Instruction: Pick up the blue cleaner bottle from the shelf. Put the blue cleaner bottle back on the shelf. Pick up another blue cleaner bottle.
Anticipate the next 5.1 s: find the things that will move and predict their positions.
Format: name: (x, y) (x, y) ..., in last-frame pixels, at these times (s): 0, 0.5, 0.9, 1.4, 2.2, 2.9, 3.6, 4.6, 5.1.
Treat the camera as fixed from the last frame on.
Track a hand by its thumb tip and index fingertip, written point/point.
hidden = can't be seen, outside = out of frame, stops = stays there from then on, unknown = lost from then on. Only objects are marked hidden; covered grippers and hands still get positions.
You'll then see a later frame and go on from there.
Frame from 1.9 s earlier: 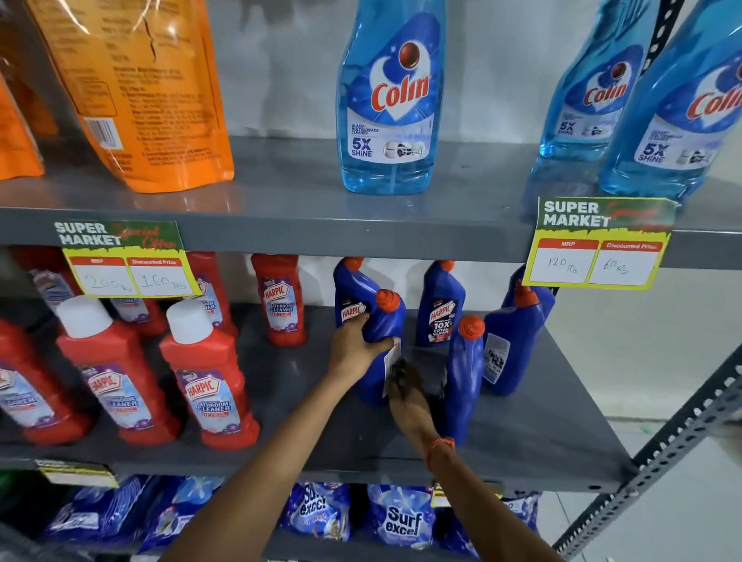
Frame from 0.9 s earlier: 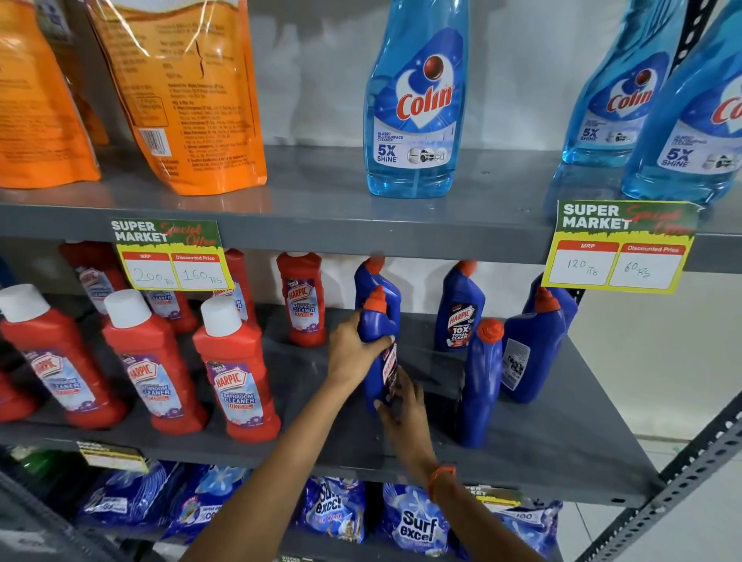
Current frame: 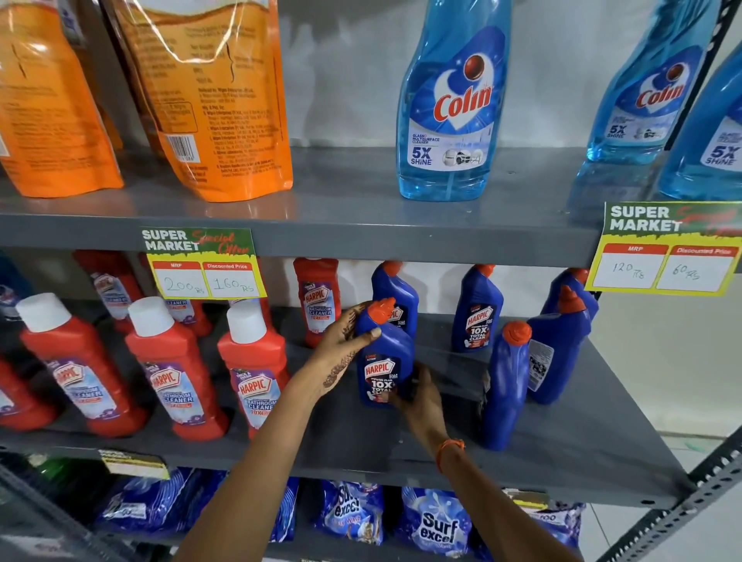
blue Harpic cleaner bottle: (506, 385) (506, 385) (508, 381) (500, 374) (498, 360) (485, 366) stops
blue Harpic cleaner bottle: (556, 349) (556, 349) (556, 349) (556, 349) (556, 349) (556, 349) (563, 345) (588, 364) (600, 371)
left hand: (381, 334)/(376, 306) (425, 350)/(393, 297) (528, 393)/(497, 367) (512, 373)/(494, 353) (506, 358)/(494, 340) (495, 366)/(482, 331) (568, 353)/(545, 314) (622, 349)/(579, 345) (605, 339)/(592, 324)
right hand: (386, 395)/(403, 369) (460, 349)/(467, 323) (525, 392)/(519, 375) (514, 395)/(501, 385) (496, 408)/(505, 376) (489, 406)/(498, 377) (542, 390)/(567, 362) (553, 415)/(608, 368) (600, 394)/(600, 370)

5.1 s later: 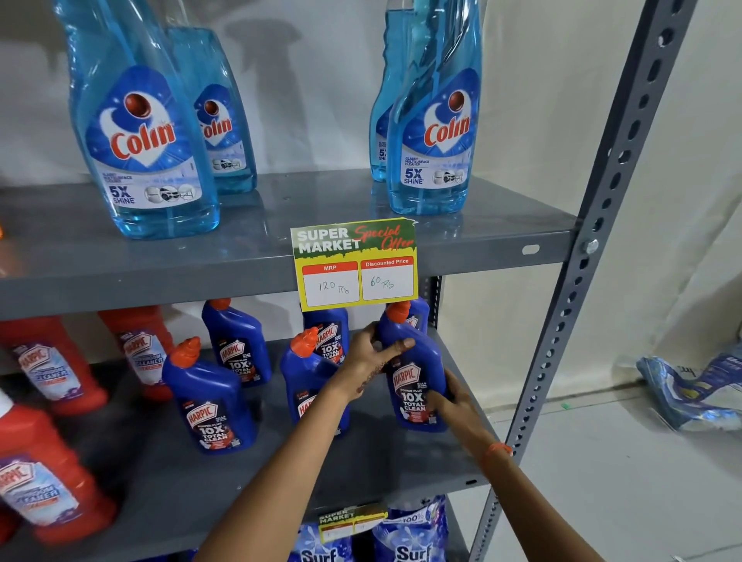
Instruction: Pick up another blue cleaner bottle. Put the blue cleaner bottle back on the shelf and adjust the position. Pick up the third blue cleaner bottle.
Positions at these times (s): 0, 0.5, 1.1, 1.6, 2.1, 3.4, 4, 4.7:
blue Harpic cleaner bottle: (311, 385) (311, 385) (311, 385) (311, 385) (311, 385) (331, 410) (336, 425) (340, 425)
blue Harpic cleaner bottle: (414, 371) (411, 363) (425, 378) (449, 409) stops
left hand: (410, 341)/(403, 328) (406, 348)/(397, 335) (415, 388)/(407, 385) (439, 423)/(429, 424) (440, 422)/(420, 396) (316, 420)/(309, 409) (319, 435)/(314, 422) (213, 390)/(173, 357)
right hand: (418, 392)/(421, 368) (432, 381)/(421, 354) (452, 406)/(443, 379) (474, 445)/(463, 412) (475, 432)/(484, 393) (351, 417)/(351, 411) (358, 436)/(360, 431) (255, 378)/(263, 343)

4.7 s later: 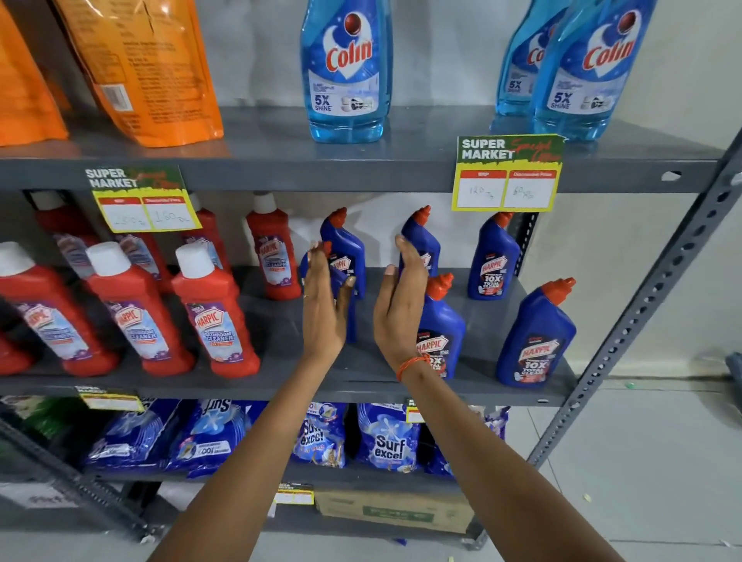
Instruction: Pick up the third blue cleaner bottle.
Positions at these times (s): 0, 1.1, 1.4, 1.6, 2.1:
blue Harpic cleaner bottle: (336, 294) (321, 322) stops
left hand: (348, 278)/(318, 250) (314, 320)/(312, 310) (312, 324)/(309, 313) (312, 324)/(309, 314) (324, 344)/(306, 324)
right hand: (388, 270)/(395, 244) (336, 330)/(346, 319) (334, 334)/(345, 323) (334, 333)/(344, 323) (335, 339)/(357, 320)

